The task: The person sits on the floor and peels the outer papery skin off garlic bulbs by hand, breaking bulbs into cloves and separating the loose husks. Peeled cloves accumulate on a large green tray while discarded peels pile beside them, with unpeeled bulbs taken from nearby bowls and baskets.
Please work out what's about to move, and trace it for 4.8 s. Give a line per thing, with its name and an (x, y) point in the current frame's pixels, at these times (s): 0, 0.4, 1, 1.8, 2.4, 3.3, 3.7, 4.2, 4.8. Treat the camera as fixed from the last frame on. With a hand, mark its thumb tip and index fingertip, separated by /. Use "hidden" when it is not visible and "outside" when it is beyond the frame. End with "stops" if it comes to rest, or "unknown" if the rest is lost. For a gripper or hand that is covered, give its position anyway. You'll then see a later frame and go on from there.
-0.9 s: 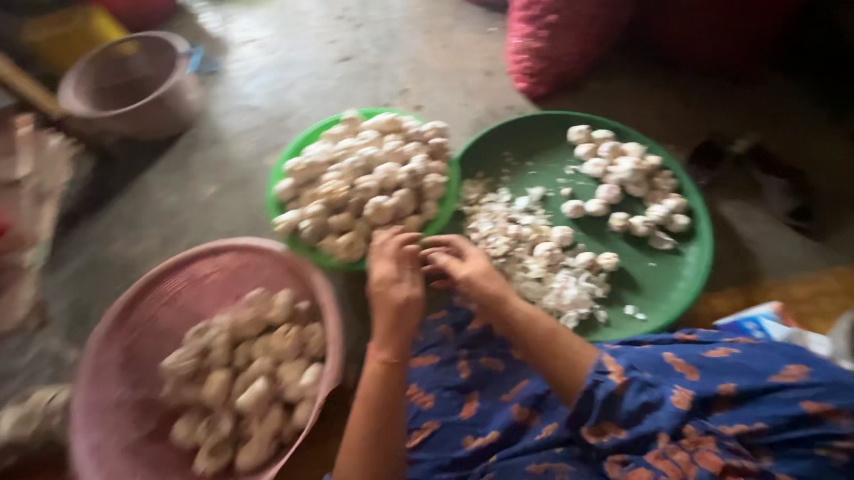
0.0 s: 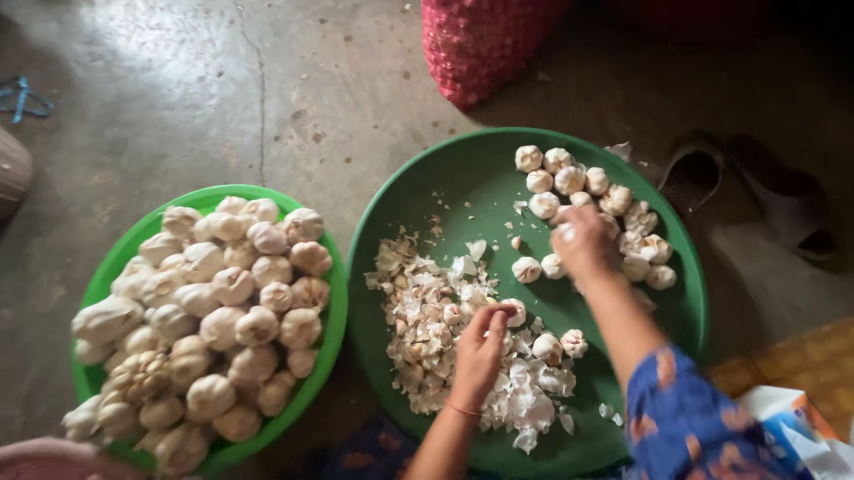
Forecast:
white garlic bulb: (568, 233) (567, 246) (496, 303) (504, 343) (469, 356) (442, 389) (357, 432) hidden hidden
white garlic bulb: hidden (488, 347) (490, 358) (514, 382) (491, 390) (462, 411) (397, 449) outside outside
left hand: (501, 311)/(511, 304) (483, 316)/(489, 314) (478, 316)/(489, 318) (491, 340)/(511, 335) (451, 356)/(459, 337) (415, 373)/(454, 384) (322, 434)/(353, 416) (258, 469)/(218, 450) (451, 340)/(456, 335)
right hand: (551, 228)/(553, 214) (575, 233)/(576, 217) (496, 321)/(505, 300) (528, 346)/(528, 346) (512, 380)/(519, 369) (488, 416)/(486, 420) (395, 432)/(391, 417) (352, 479)/(333, 436) (516, 332)/(506, 321)

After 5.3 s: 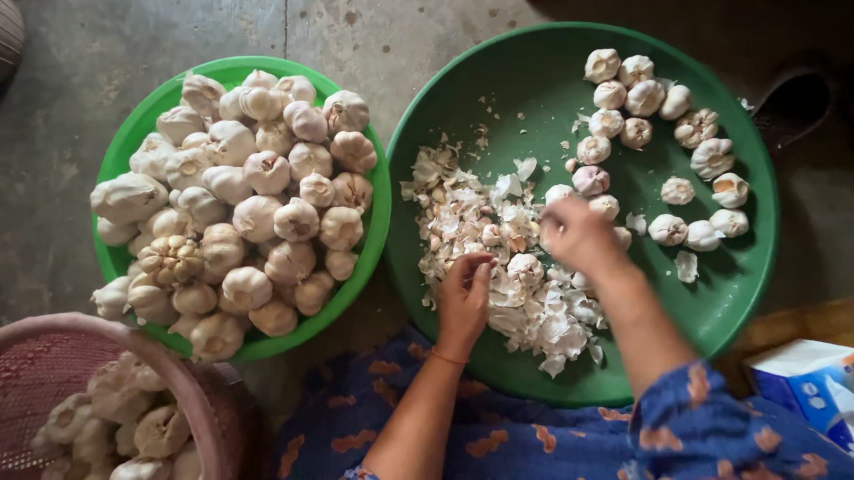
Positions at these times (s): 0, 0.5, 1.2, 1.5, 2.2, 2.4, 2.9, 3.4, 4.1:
small garlic bulb: (524, 269) (494, 282) (503, 274) (505, 290) (503, 307) (503, 310) (502, 306) hidden hidden
pinkish white garlic bulb: (713, 157) (713, 157) (713, 157) (713, 157) (657, 165) (544, 240) (513, 256) (516, 277) (530, 286)
left hand: (485, 266)/(491, 259) (490, 275)/(497, 273) (501, 285)/(506, 261) (505, 274)/(499, 257) (502, 266)/(506, 281) (495, 262)/(522, 269) (513, 269)/(518, 245) (494, 257)/(506, 256) (542, 301)/(516, 255)
right hand: (544, 225)/(545, 212) (497, 303)/(501, 272) (509, 289)/(507, 285) (529, 268)/(536, 276) (627, 172)/(664, 140) (529, 257)/(555, 214) (544, 259)/(537, 240) (507, 277)/(524, 272) (535, 264)/(527, 269)

